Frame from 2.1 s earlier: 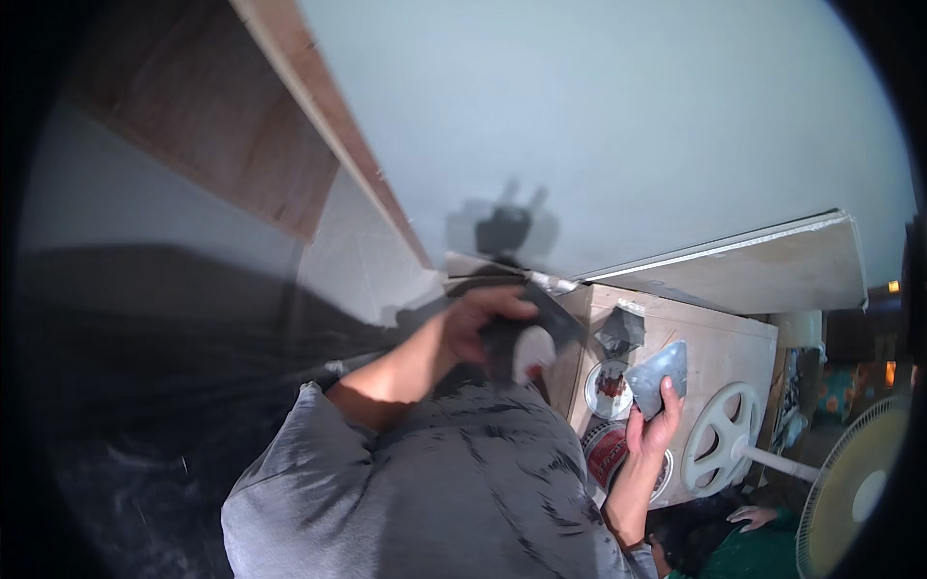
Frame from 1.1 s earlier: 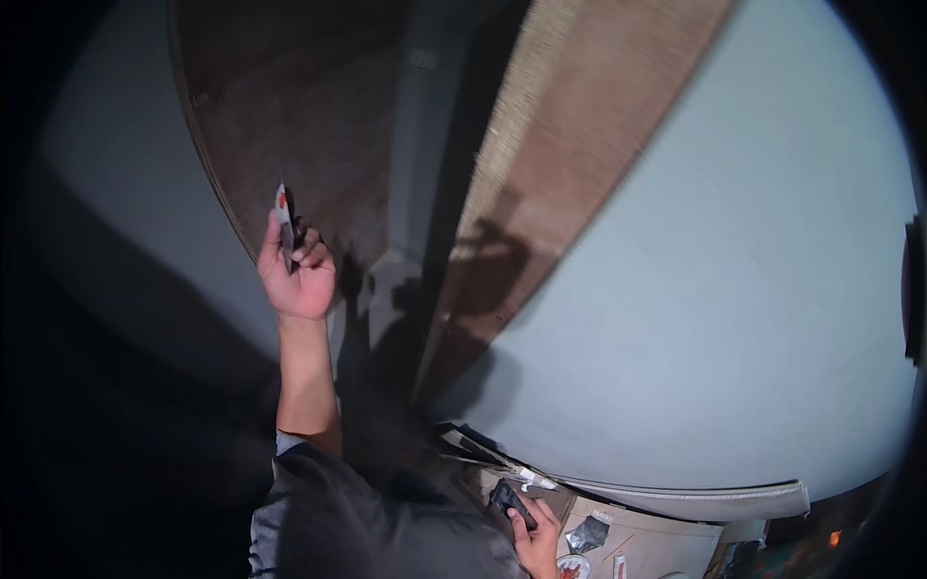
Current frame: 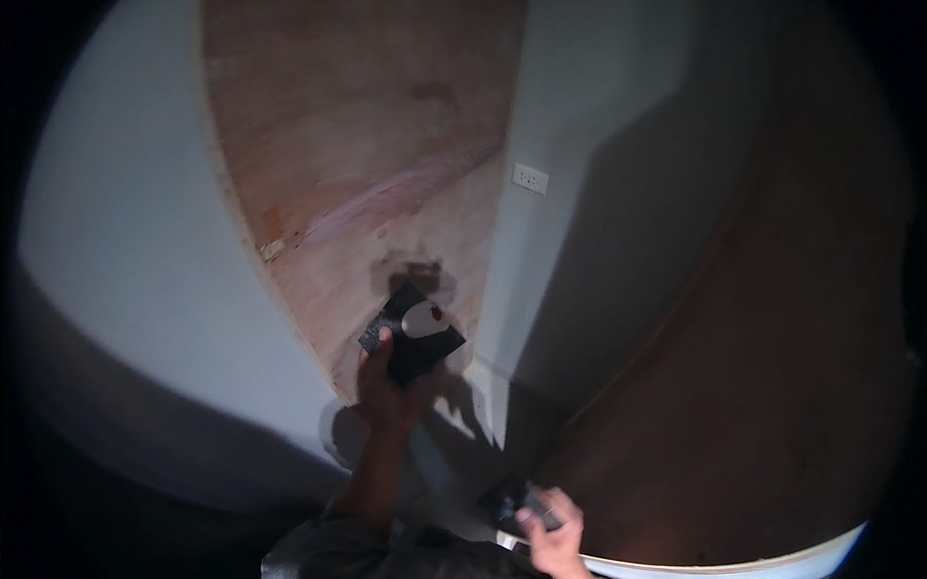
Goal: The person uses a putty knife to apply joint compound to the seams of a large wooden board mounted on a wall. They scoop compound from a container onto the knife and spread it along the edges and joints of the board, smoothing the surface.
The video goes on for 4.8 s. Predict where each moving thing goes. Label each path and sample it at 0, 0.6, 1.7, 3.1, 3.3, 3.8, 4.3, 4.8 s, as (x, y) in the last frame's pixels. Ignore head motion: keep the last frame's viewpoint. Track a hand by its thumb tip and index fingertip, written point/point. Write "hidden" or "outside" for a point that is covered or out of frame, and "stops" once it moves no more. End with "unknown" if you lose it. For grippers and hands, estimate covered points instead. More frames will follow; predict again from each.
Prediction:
square metal scraper plate: (411, 333) (394, 286) (418, 267) (369, 292) (375, 290) (378, 277) (355, 276) (363, 278)
metal putty knife with black grip: (519, 505) (451, 306) (450, 234) (399, 229) (413, 234) (397, 237) (410, 256) (406, 248)
left hand: (378, 334)/(395, 317) (377, 305)/(382, 270) (405, 267)/(415, 256) (360, 284)/(363, 274) (363, 283)/(374, 272) (355, 284)/(368, 263) (351, 292)/(332, 272) (374, 290)/(349, 271)
right hand: (528, 509)/(535, 493) (456, 304)/(471, 272) (463, 257)/(452, 251) (425, 256)/(400, 265) (435, 250)/(412, 258) (409, 251)/(395, 239) (426, 255)/(396, 224) (418, 246)/(384, 217)

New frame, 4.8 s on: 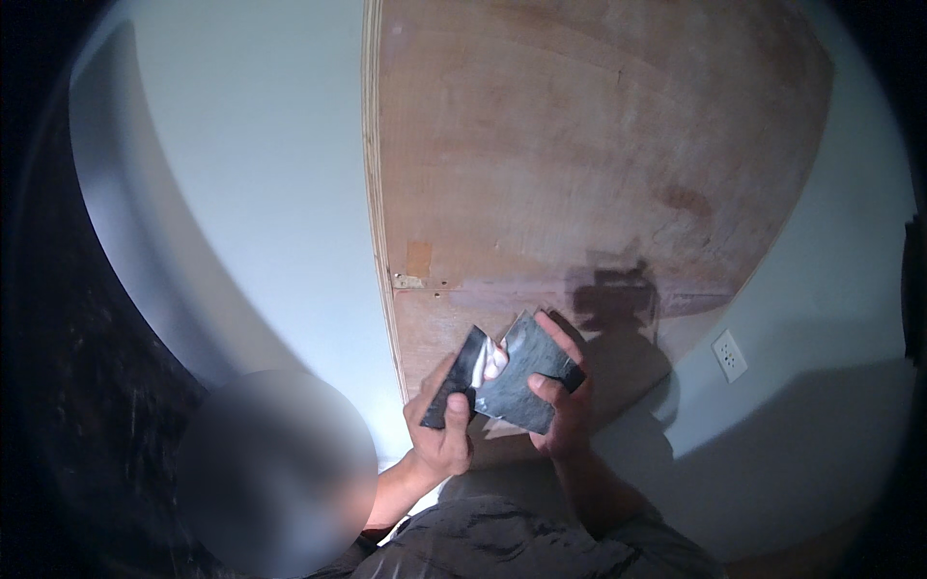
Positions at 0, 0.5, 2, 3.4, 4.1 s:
square metal scraper plate: (458, 376) (432, 376) (438, 393) (455, 365) (451, 380)
metal putty knife with black grip: (530, 373) (498, 374) (515, 366) (525, 386) (515, 391)
left hand: (454, 399)/(453, 356) (412, 370)/(433, 356) (439, 387)/(449, 359) (437, 379)/(439, 335) (430, 367)/(456, 353)
right hand: (539, 384)/(535, 321) (501, 405)/(487, 387) (531, 410)/(487, 405) (547, 403)/(543, 338) (522, 408)/(493, 405)

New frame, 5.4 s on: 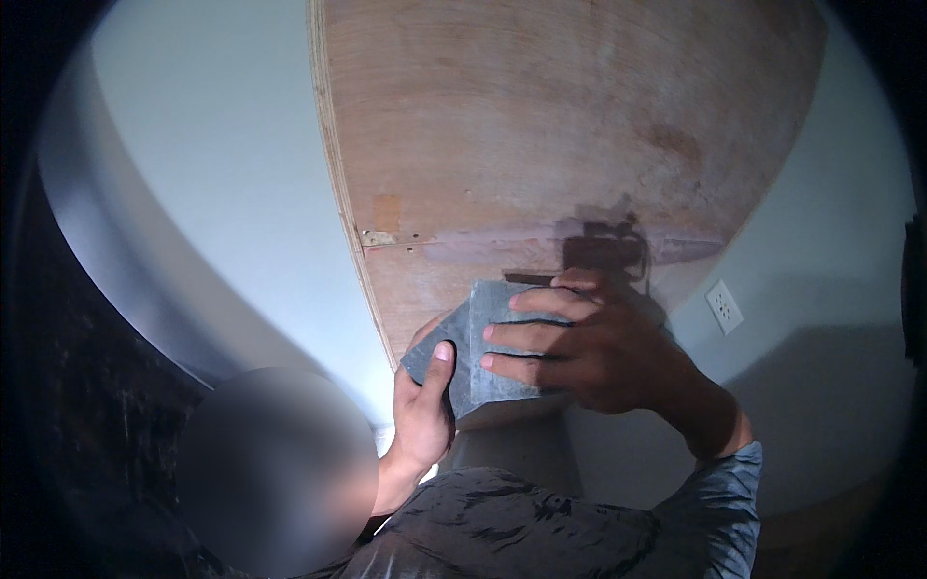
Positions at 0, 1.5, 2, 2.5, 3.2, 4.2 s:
square metal scraper plate: (446, 356) (411, 316) (429, 345) (436, 338) (448, 332) (585, 322)
metal putty knife with black grip: (519, 340) (517, 345) (545, 289) (518, 283) (527, 292) (652, 295)
left hand: (443, 342)/(460, 317) (370, 328)/(384, 282) (393, 344)/(419, 312) (391, 325)/(422, 301) (424, 327)/(439, 294) (580, 310)/(578, 290)
right hand: (536, 387)/(503, 362) (549, 334)/(544, 295) (556, 318)/(559, 267) (531, 316)/(504, 296) (538, 348)/(498, 334) (659, 328)/(636, 314)

